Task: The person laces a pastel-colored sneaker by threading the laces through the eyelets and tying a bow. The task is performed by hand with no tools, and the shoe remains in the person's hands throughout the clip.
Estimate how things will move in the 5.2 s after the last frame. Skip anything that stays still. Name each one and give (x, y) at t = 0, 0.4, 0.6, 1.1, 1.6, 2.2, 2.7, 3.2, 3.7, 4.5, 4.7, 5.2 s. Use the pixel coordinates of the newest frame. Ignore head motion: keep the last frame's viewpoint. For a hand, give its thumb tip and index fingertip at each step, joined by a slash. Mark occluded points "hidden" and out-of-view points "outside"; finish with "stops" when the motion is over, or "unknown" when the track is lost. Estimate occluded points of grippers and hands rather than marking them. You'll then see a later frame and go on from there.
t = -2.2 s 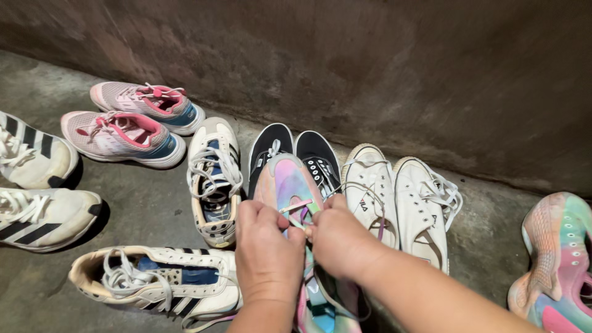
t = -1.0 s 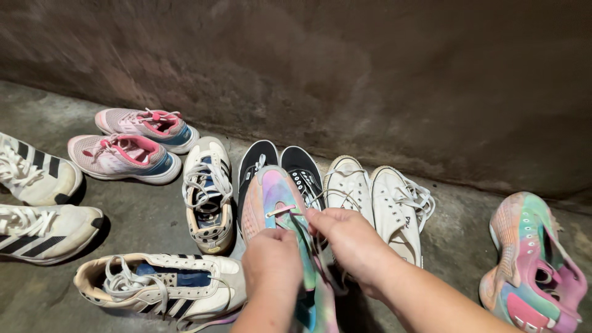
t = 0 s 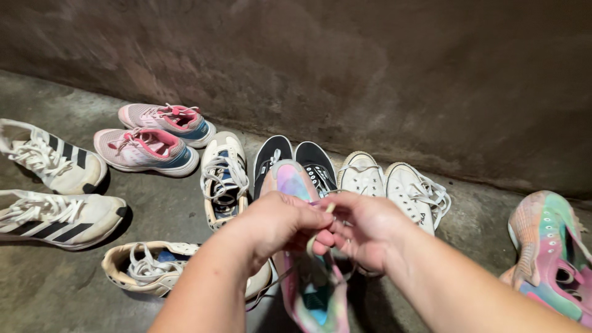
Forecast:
pastel tie-dye sneaker: (307, 257) (307, 257) (307, 257) (307, 257) (307, 257) (307, 257) (307, 257) (298, 250) (291, 241) stops
pastel multicolored shoelace: (324, 218) (320, 194) (320, 191) (311, 222) (312, 200) (299, 197) (283, 194) (284, 209) (290, 212) (289, 209) stops
left hand: (323, 217)/(331, 225) (311, 199)/(319, 211) (309, 196)/(315, 208) (304, 201)/(307, 216) (300, 204)/(304, 215) (298, 214)/(292, 209) (275, 202)/(271, 192) (268, 212)/(271, 213) (270, 221)/(271, 215) (296, 227)/(282, 211) (300, 244)/(273, 213) (297, 228)/(271, 220)
right hand: (329, 199)/(324, 207) (318, 175)/(312, 186) (334, 167)/(312, 200) (313, 186)/(309, 210) (324, 177)/(318, 187) (311, 177)/(306, 191) (299, 171)/(292, 185) (302, 221)/(296, 231) (299, 230)/(295, 233) (299, 223)/(299, 219) (297, 221)/(292, 223) (294, 221)/(294, 228)

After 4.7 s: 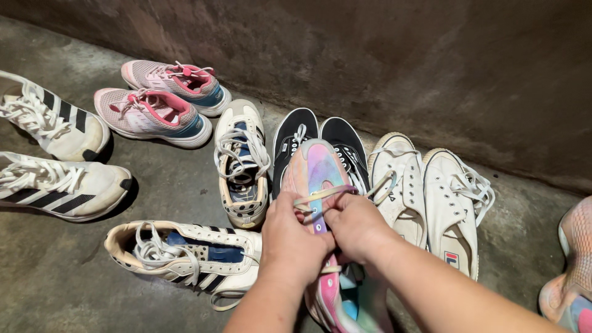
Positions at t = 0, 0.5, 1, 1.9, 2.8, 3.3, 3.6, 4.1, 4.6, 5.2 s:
pastel tie-dye sneaker: (325, 236) (323, 232) (322, 230) (325, 227) (339, 230) (340, 231) (326, 229) (327, 232) (336, 236) (332, 235)
pastel multicolored shoelace: (318, 195) (318, 193) (318, 190) (319, 186) (379, 199) (338, 197) (322, 191) (321, 193) (373, 208) (321, 204)
left hand: (329, 237)/(298, 199) (328, 220)/(297, 208) (308, 203)/(302, 206) (330, 230)/(298, 203) (326, 220)/(296, 202) (330, 228)/(308, 200) (330, 233)/(307, 213) (331, 231)/(303, 204) (326, 225)/(302, 210) (327, 232)/(303, 210)
right hand: (324, 210)/(318, 211) (322, 210)/(320, 216) (323, 211)/(314, 210) (325, 212)/(325, 223) (471, 191)/(474, 204) (381, 203)/(381, 199) (326, 208)/(331, 208) (334, 209)/(345, 214) (470, 215)/(482, 227) (333, 213)/(331, 206)

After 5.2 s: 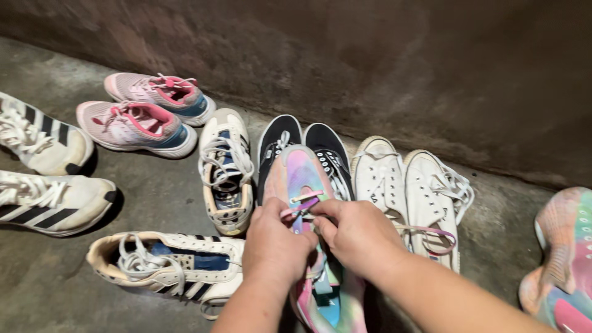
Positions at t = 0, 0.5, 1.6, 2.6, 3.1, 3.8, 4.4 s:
pastel tie-dye sneaker: (315, 239) (312, 236) (324, 227) (324, 227) (324, 227) (324, 227) (337, 228)
pastel multicolored shoelace: (305, 208) (309, 209) (379, 176) (368, 175) (380, 202) (344, 202) (325, 202)
left hand: (312, 236)/(289, 215) (311, 239)/(282, 214) (367, 197)/(363, 196) (274, 185)/(278, 198) (392, 223)/(384, 230) (347, 218)/(349, 221) (337, 229)/(333, 220)
right hand: (317, 217)/(315, 210) (326, 210)/(335, 213) (420, 158)/(408, 183) (475, 101)/(481, 122) (393, 170)/(381, 166) (356, 224)/(358, 231) (350, 218)/(353, 218)

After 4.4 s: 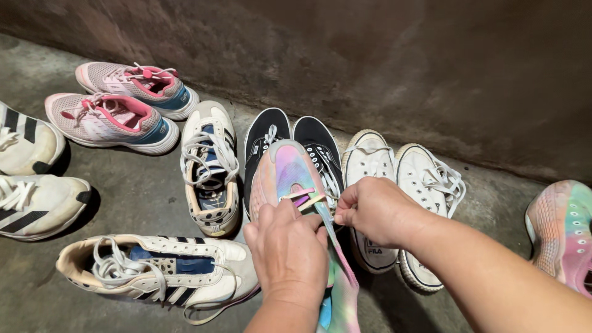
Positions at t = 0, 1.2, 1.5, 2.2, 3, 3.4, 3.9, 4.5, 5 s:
pastel tie-dye sneaker: (324, 233) (314, 248) (308, 253) (304, 248) (332, 239) (333, 235) (306, 238) (322, 242) (330, 219)
pastel multicolored shoelace: (313, 201) (335, 222) (326, 224) (312, 230) (345, 212) (344, 209) (303, 223) (326, 212) (339, 204)
left hand: (325, 229)/(322, 220) (309, 239)/(306, 236) (300, 244)/(292, 245) (291, 241)/(280, 240) (324, 219)/(314, 211) (329, 220)/(323, 214) (250, 241)/(245, 226) (307, 210)/(310, 209) (324, 214)/(311, 212)
right hand: (339, 218)/(342, 217) (328, 251)/(328, 238) (323, 251)/(324, 229) (336, 240)/(334, 233) (339, 238)/(336, 223) (340, 235)/(337, 223) (343, 229)/(339, 214) (340, 234)/(336, 207) (340, 231)/(337, 204)

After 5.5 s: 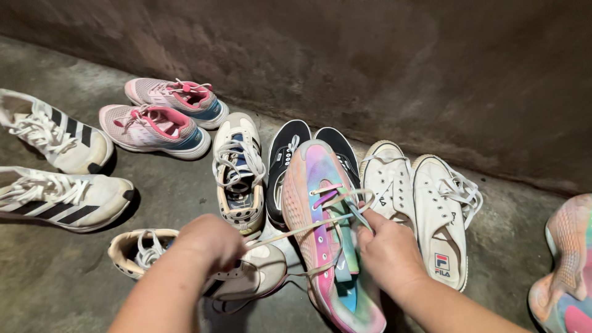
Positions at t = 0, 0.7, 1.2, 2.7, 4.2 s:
pastel tie-dye sneaker: (326, 236) (348, 235) (353, 227) (348, 280) (348, 280)
pastel multicolored shoelace: (305, 228) (345, 210) (344, 209) (336, 229) (322, 222)
left hand: (233, 259)/(228, 256) (341, 216)/(334, 222) (325, 215)/(322, 217) (319, 257)/(320, 274) (326, 250)/(313, 248)
right hand: (363, 228)/(358, 212) (358, 229)/(360, 209) (362, 227)/(360, 213) (328, 228)/(315, 245) (334, 197)/(333, 215)

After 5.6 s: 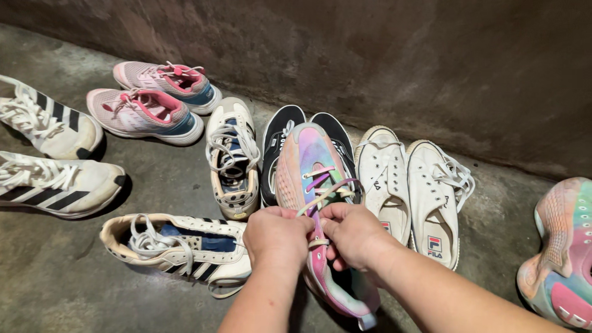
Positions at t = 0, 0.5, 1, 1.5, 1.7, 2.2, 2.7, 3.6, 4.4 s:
pastel tie-dye sneaker: (319, 222) (323, 220) (333, 221) (344, 224) (344, 223) (342, 223) (325, 222) (336, 223) (333, 211)
pastel multicolored shoelace: (320, 198) (327, 204) (330, 201) (370, 209) (379, 213) (333, 208) (320, 207) (350, 215) (375, 184)
left hand: (308, 223)/(298, 224) (332, 244)/(305, 221) (331, 234)/(297, 218) (327, 226)/(303, 217) (327, 226)/(298, 207) (328, 231)/(303, 214) (326, 235)/(294, 215) (327, 231)/(296, 223) (415, 190)/(419, 186)
right hand: (321, 222)/(315, 229) (325, 222)/(324, 234) (352, 206)/(355, 211) (509, 212)/(497, 224) (558, 221)/(546, 221) (360, 209)/(357, 201) (337, 224)/(345, 228) (381, 212)/(387, 213) (428, 141)/(429, 165)

